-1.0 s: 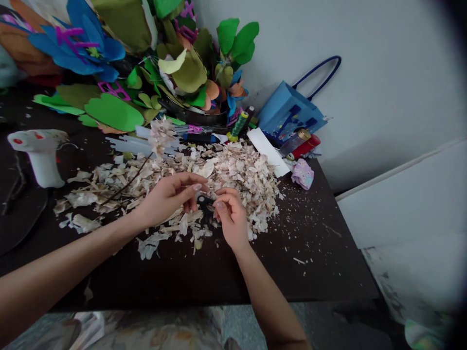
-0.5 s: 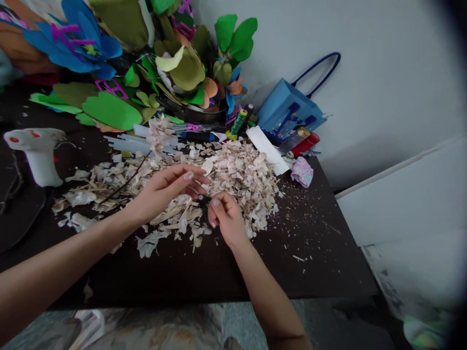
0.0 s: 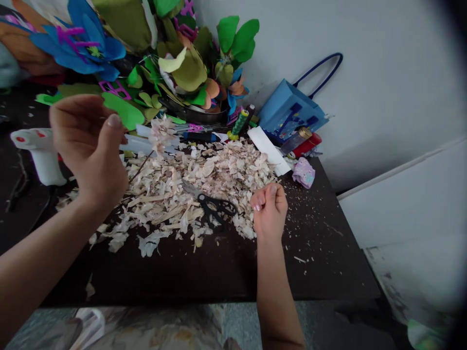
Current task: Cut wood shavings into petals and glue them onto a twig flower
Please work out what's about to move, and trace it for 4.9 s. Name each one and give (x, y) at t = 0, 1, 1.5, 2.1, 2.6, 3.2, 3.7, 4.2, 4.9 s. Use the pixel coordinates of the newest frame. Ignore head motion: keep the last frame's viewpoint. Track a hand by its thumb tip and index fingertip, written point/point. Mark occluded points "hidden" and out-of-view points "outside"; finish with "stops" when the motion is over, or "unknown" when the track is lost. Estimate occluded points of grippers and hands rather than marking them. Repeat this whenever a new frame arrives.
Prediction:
left hand: (132, 120)/(107, 110) (195, 190)/(186, 198) (178, 201)/(177, 195) (169, 187)/(168, 196) (174, 195)/(173, 186) (176, 189)/(183, 195) (192, 186)/(185, 191) (200, 207)/(198, 211) (186, 178)/(168, 189)
right hand: (272, 185)/(266, 196) (235, 199)/(210, 189) (235, 193)/(216, 194) (225, 195)/(216, 199) (227, 197)/(218, 201) (222, 199)/(214, 203) (212, 208)/(204, 191) (208, 214)/(200, 212) (217, 207)/(221, 222)

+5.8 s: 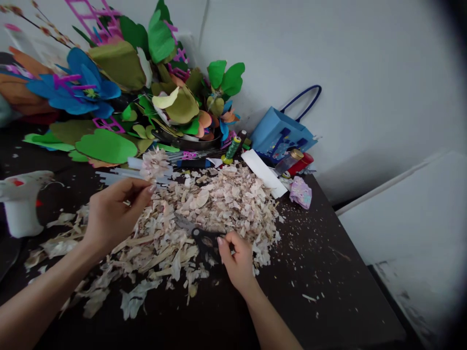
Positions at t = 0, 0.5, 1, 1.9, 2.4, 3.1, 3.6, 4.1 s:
left hand: (151, 192)/(151, 191) (195, 234)/(200, 232) (197, 246)/(205, 243) (197, 248)/(196, 255) (199, 247)/(206, 249) (196, 252)/(205, 250) (196, 255)/(197, 260) (195, 243)/(198, 244)
right hand: (220, 240)/(226, 254) (216, 241)/(209, 246) (211, 246)/(205, 249) (203, 261)/(201, 267) (210, 245)/(209, 257) (206, 252)/(205, 256) (203, 260)/(201, 263) (208, 249)/(210, 255)

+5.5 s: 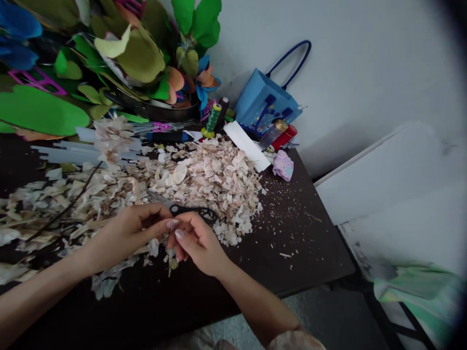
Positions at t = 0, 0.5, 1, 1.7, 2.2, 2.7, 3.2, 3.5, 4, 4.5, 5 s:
pale petal-shaped wood shaving: hidden hidden hidden hidden hidden hidden hidden hidden hidden (193, 171) (157, 196)
right hand: (176, 234)/(172, 229) (172, 243)/(172, 224) (169, 245)/(170, 224) (177, 228)/(183, 230) (248, 202)/(244, 203) (231, 210)/(228, 213) (209, 186)/(202, 185) (205, 178)/(196, 182) (207, 169)/(200, 173) (203, 174)/(199, 179) (166, 197)/(172, 197)

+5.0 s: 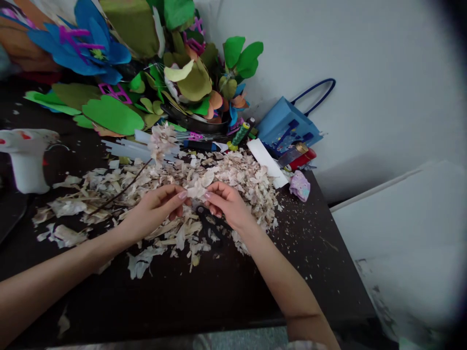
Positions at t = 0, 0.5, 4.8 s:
pale petal-shaped wood shaving: (196, 193) (199, 206) (197, 215)
left hand: (188, 195)/(189, 203) (192, 208)/(191, 208) (197, 212)/(192, 216)
right hand: (204, 195)/(207, 196) (218, 197)/(204, 201) unknown

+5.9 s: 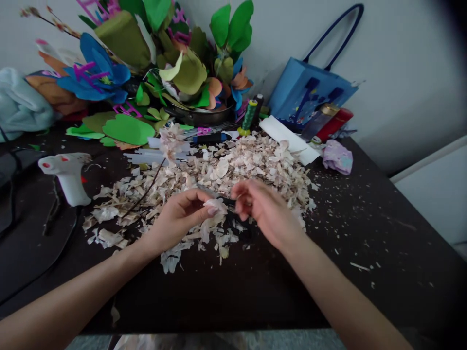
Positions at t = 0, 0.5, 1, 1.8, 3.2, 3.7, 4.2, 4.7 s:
pale petal-shaped wood shaving: (216, 207) (221, 213) (223, 216) (220, 216) (222, 218) (222, 217) (220, 218) (221, 221)
left hand: (218, 210)/(215, 210) (222, 217)/(221, 215) (222, 210)/(222, 221) (221, 208)/(221, 218) (222, 212)/(221, 220) (220, 212)/(219, 218) (221, 212)/(220, 221) (223, 219)/(218, 227)
right hand: (253, 181)/(237, 192) (229, 207)/(225, 212) (226, 211)/(229, 216) (226, 212)/(229, 219) (227, 217)/(230, 222) stops

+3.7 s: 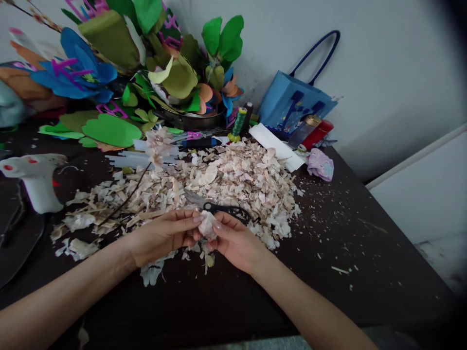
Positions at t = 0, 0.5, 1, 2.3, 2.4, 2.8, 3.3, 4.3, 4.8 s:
black-handled scissors: (215, 209) (215, 209) (215, 209) (215, 212) (215, 212) (220, 204) (224, 187) (201, 211) (199, 214)
pale petal-shaped wood shaving: (207, 225) (205, 225) (206, 229) (189, 195) (187, 192) (173, 180) (175, 179) (166, 171) (164, 171)
left hand: (205, 219)/(205, 226) (206, 220)/(205, 229) (208, 228)/(203, 235) (183, 195)/(181, 197) (181, 193)/(178, 195) (167, 178)/(164, 182) (171, 180)/(166, 182) (161, 175)/(160, 176) (159, 174)/(160, 177)
right hand: (214, 223)/(215, 230) (213, 224)/(215, 231) (211, 225)/(213, 232) (226, 224)/(227, 215) (226, 227)/(228, 215) (232, 219)/(236, 214) (228, 212)/(220, 215) (205, 241)/(207, 246) (210, 245)/(205, 249)

